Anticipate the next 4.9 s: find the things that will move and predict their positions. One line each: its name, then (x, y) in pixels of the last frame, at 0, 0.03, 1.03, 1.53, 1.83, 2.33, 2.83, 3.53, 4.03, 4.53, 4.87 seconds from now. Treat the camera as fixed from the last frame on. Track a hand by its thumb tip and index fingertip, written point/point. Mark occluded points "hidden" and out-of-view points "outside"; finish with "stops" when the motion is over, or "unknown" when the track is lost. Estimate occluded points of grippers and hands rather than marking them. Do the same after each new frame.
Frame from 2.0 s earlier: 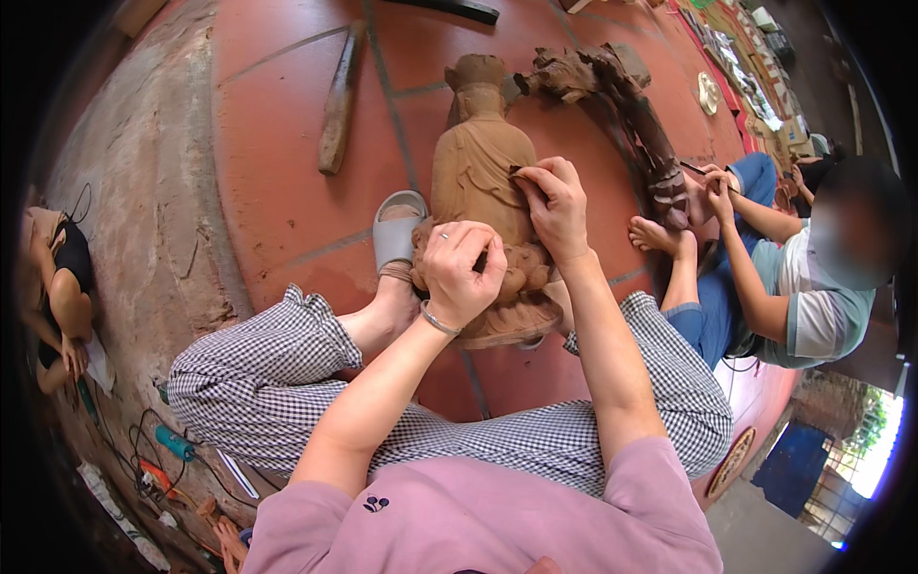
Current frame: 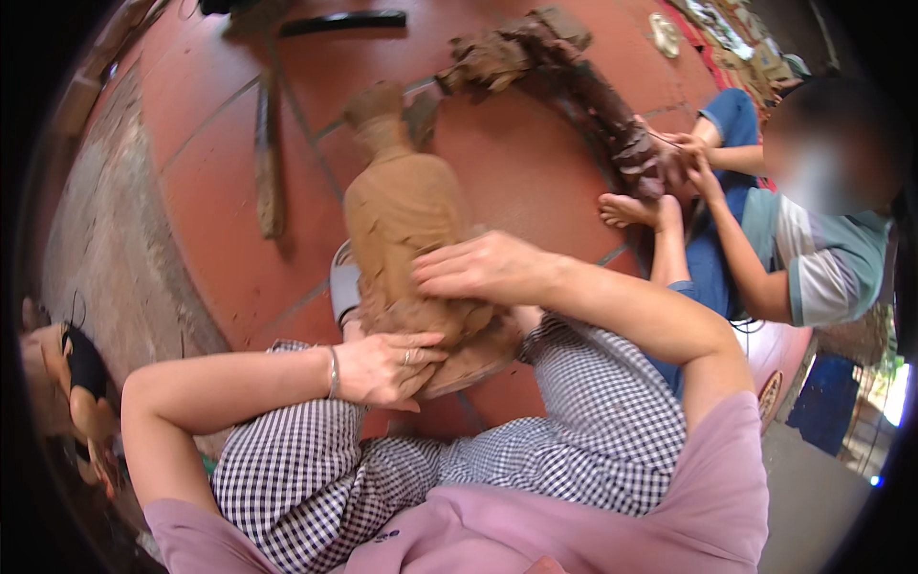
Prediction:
small piece of sandpaper: hidden hidden (432, 259) (402, 246) (405, 240) (419, 258) (422, 240) (421, 247) (420, 241) (442, 247) (447, 249)
right hand: (449, 294)/(434, 290) (457, 289)/(440, 284) (459, 295)/(440, 287) (432, 281)/(423, 271) (433, 269)/(425, 260) (443, 291)/(434, 280) (446, 275)/(437, 264) (446, 285)/(434, 273) (454, 277)/(435, 262) (469, 273)/(443, 259) (469, 279)/(445, 263)

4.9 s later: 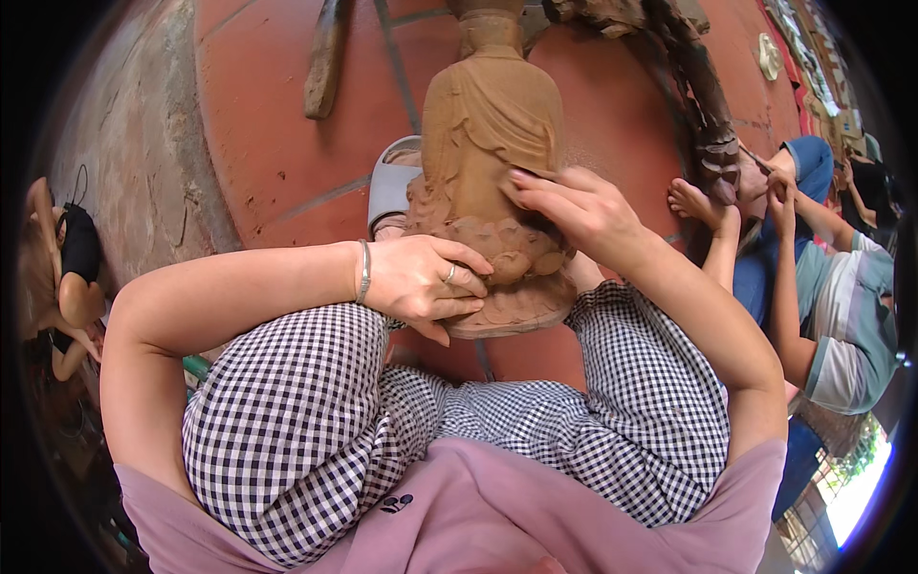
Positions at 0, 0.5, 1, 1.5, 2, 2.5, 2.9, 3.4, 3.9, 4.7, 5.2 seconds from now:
small piece of sandpaper: (528, 175) (545, 182) (551, 177) (554, 160) (530, 151) (524, 157) (533, 158) (544, 160) (560, 157) (540, 155) (542, 157)
right hand: (542, 216)/(523, 190) (557, 221)/(532, 194) (561, 213)/(539, 192) (555, 191)/(538, 166) (530, 174)/(530, 159) (531, 171)/(526, 161) (543, 181)/(533, 167) (552, 185)/(541, 170) (559, 184)/(554, 165) (551, 180)/(537, 161) (558, 190)/(539, 166)

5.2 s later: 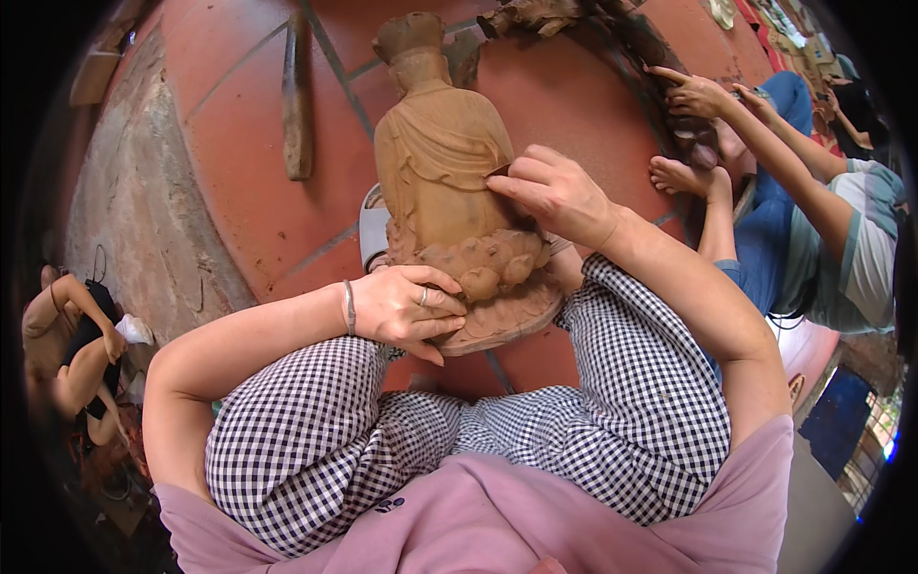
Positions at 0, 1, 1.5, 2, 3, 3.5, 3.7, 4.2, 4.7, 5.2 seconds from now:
small piece of sandpaper: (498, 172) (488, 173) (475, 174) (478, 185) (501, 152) (483, 162) (494, 162) (489, 162) (494, 161) (499, 159)
right hand: (521, 199)/(495, 182) (497, 190)/(484, 182) (501, 196)/(477, 181) (513, 211)/(490, 193) (517, 180)/(488, 168) (505, 176)/(488, 169) (506, 176)/(495, 169) (496, 169)/(489, 165) (477, 174)/(471, 166) (492, 174)/(485, 166)

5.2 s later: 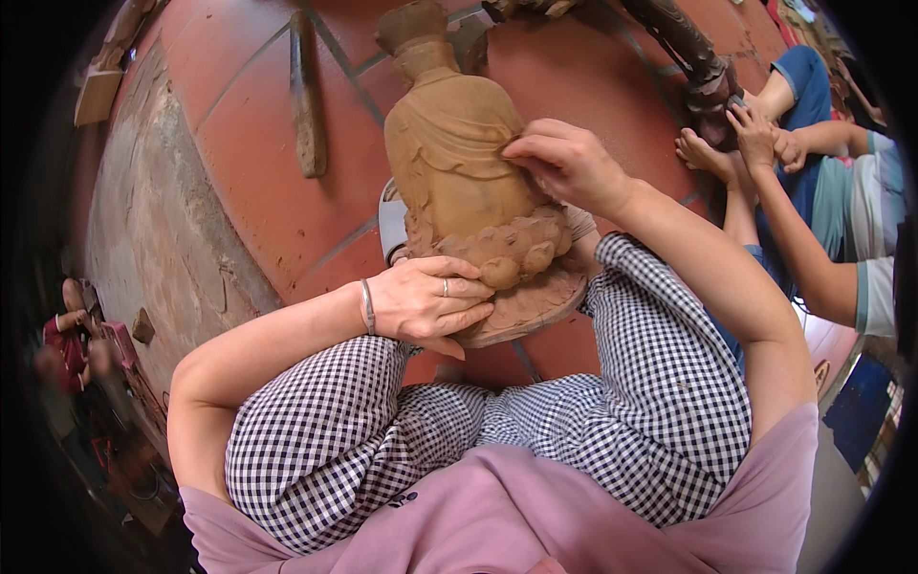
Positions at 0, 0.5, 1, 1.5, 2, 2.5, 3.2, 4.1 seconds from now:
small piece of sandpaper: (511, 146) (500, 144) (510, 133) (489, 142) (468, 145) hidden hidden (469, 138)
right hand: (504, 161)/(496, 154) (506, 161)/(492, 152) (522, 157)/(510, 147) (518, 165)/(488, 154) (500, 165)/(471, 154) (459, 150)/(448, 143) (482, 162)/(469, 159) (474, 145)/(471, 139)

